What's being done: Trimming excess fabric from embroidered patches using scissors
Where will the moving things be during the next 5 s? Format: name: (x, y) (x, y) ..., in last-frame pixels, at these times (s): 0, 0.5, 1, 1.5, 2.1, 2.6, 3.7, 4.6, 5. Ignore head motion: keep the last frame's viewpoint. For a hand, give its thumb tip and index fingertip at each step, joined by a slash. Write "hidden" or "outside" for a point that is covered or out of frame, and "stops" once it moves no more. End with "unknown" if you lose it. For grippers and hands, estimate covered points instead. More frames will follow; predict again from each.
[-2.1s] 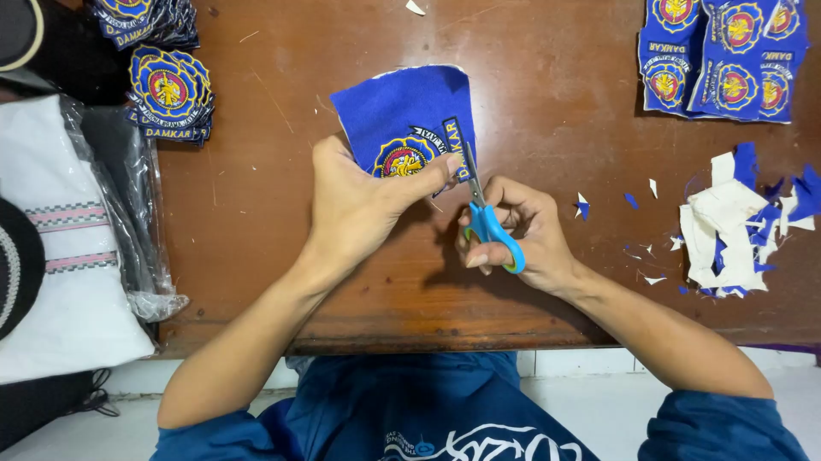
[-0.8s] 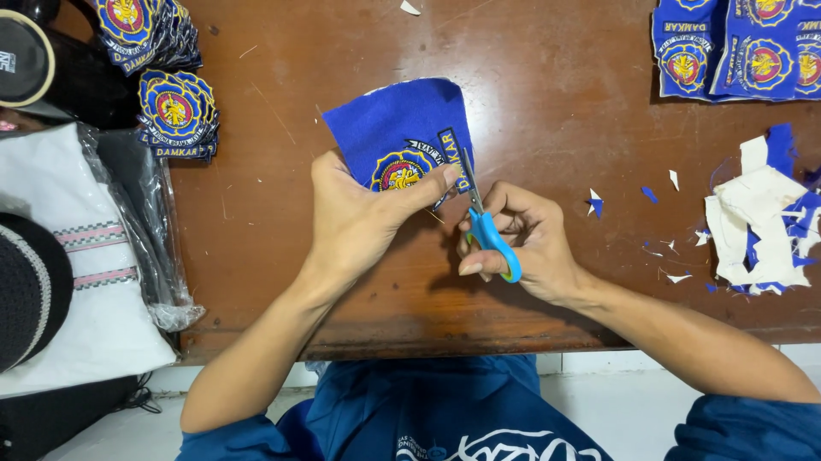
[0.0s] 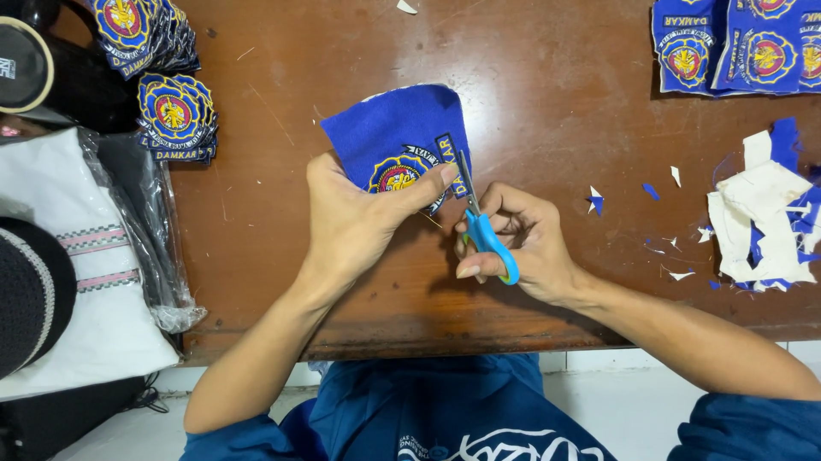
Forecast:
blue fabric piece with embroidered DAMKAR patch: (400, 146) (403, 149) (404, 150) (405, 148) (406, 153) (407, 154) (410, 156) (412, 159) (415, 161)
left hand: (456, 172)/(429, 153) (461, 174)/(433, 155) (462, 175)/(434, 154) (459, 176)/(434, 154) (459, 171)/(432, 151) (458, 172)/(433, 152) (461, 177)/(436, 156) (459, 175)/(441, 139) (462, 177)/(444, 143)

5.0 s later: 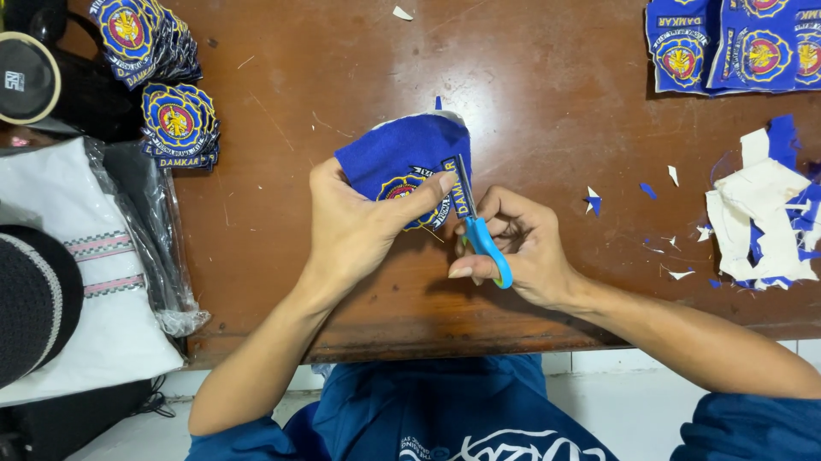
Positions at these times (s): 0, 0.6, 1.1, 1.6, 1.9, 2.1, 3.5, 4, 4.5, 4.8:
blue fabric piece with embroidered DAMKAR patch: (410, 164) (412, 166) (409, 166) (410, 170) (409, 171) (411, 174) (412, 176) stops

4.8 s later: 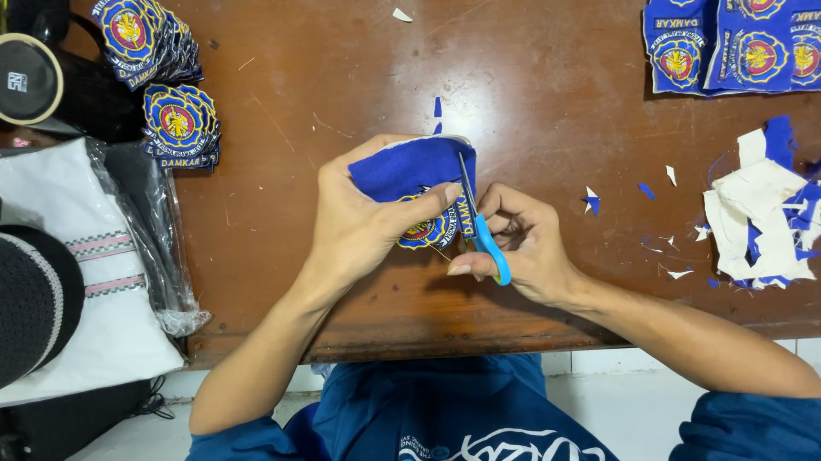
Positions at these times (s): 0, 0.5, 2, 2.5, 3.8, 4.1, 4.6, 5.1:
blue fabric piece with embroidered DAMKAR patch: (417, 179) (414, 177) (411, 151) (410, 154) (413, 163) stops
blue-handled scissors: (478, 223) (477, 220) (470, 228) (470, 231) stops
left hand: (453, 192)/(437, 145) (452, 191)/(433, 141) (424, 198)/(409, 156) (424, 202)/(405, 167) (423, 211)/(403, 171) (423, 210)/(400, 172) (428, 212)/(407, 171) (427, 209)/(409, 167)
right hand: (454, 264)/(474, 231) (456, 260)/(478, 228) (462, 283)/(475, 233) (469, 287)/(472, 236) (464, 293)/(461, 240) (459, 291)/(471, 245) stops

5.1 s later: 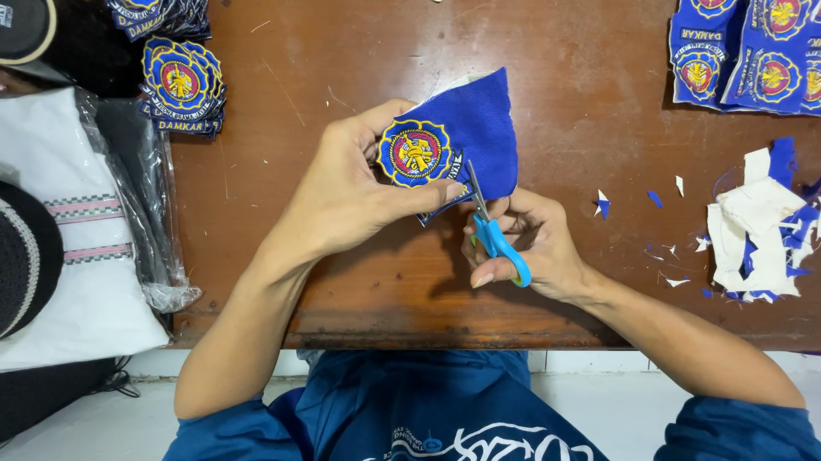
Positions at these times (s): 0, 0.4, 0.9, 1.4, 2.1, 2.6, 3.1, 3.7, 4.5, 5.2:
blue fabric piece with embroidered DAMKAR patch: (454, 145) (455, 150) (456, 148) (457, 147) (497, 127) (478, 99) (490, 141) (501, 145) (501, 158) (503, 159)
left hand: (463, 197)/(447, 151) (464, 201)/(448, 155) (463, 199)/(447, 152) (465, 199)/(453, 156) (460, 176)/(452, 110) (439, 151)/(426, 86) (437, 163)/(445, 129) (448, 179)/(448, 127) (445, 195)/(426, 143) (456, 200)/(441, 140)
right hand: (476, 281)/(492, 237) (474, 287)/(479, 232) (473, 284)/(483, 235) (474, 280)/(491, 235) (469, 267)/(480, 202) (464, 283)/(502, 241) (476, 275)/(506, 239) (499, 280)/(489, 230) (489, 285)/(485, 226) (490, 284)/(480, 205)

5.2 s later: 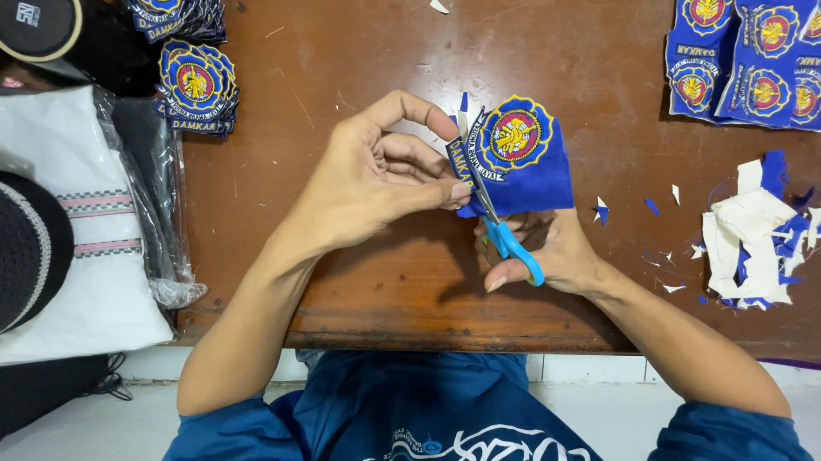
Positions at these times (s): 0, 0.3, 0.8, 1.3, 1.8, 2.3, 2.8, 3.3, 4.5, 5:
left hand: (466, 199)/(453, 141) (466, 200)/(451, 143) (463, 202)/(450, 142) (460, 201)/(445, 144) (461, 201)/(444, 144) (460, 201)/(445, 144) (461, 206)/(447, 147) (462, 202)/(445, 145) (458, 147)/(457, 152) (476, 185)/(469, 167)
right hand: (494, 284)/(484, 208) (494, 287)/(484, 202) (485, 286)/(485, 211) (484, 287)/(488, 224) (487, 288)/(479, 214) (482, 288)/(482, 224) (480, 290)/(476, 214) (470, 283)/(491, 246) (470, 282)/(481, 227) (487, 272)/(471, 200)

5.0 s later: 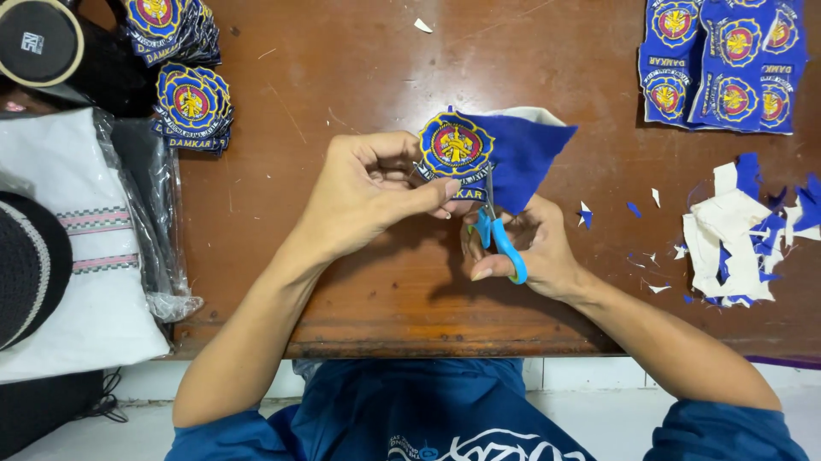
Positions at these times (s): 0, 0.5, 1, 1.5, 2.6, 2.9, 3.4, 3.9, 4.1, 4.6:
blue fabric piece with embroidered DAMKAR patch: (490, 156) (478, 162) (476, 166) (474, 162) (467, 160) (468, 159) (455, 132) (454, 162) (447, 171) (442, 176)
blue-handled scissors: (493, 225) (492, 226) (490, 229) (490, 227) (488, 224) (488, 223) (479, 225) (476, 221) (481, 223) (473, 229)
left hand: (458, 192)/(451, 176) (465, 189)/(465, 172) (464, 192)/(456, 183) (463, 188)/(462, 171) (462, 189)/(459, 180) (463, 188)/(459, 179) (427, 155)/(424, 156) (426, 169)/(429, 140) (427, 158)/(434, 144) (421, 158)/(434, 140)
right hand: (473, 275)/(457, 207) (471, 278)/(474, 205) (468, 280)/(473, 198) (468, 276)/(492, 230) (464, 272)/(496, 235) (466, 270)/(498, 232) (458, 279)/(491, 236) (463, 275)/(498, 243) stops

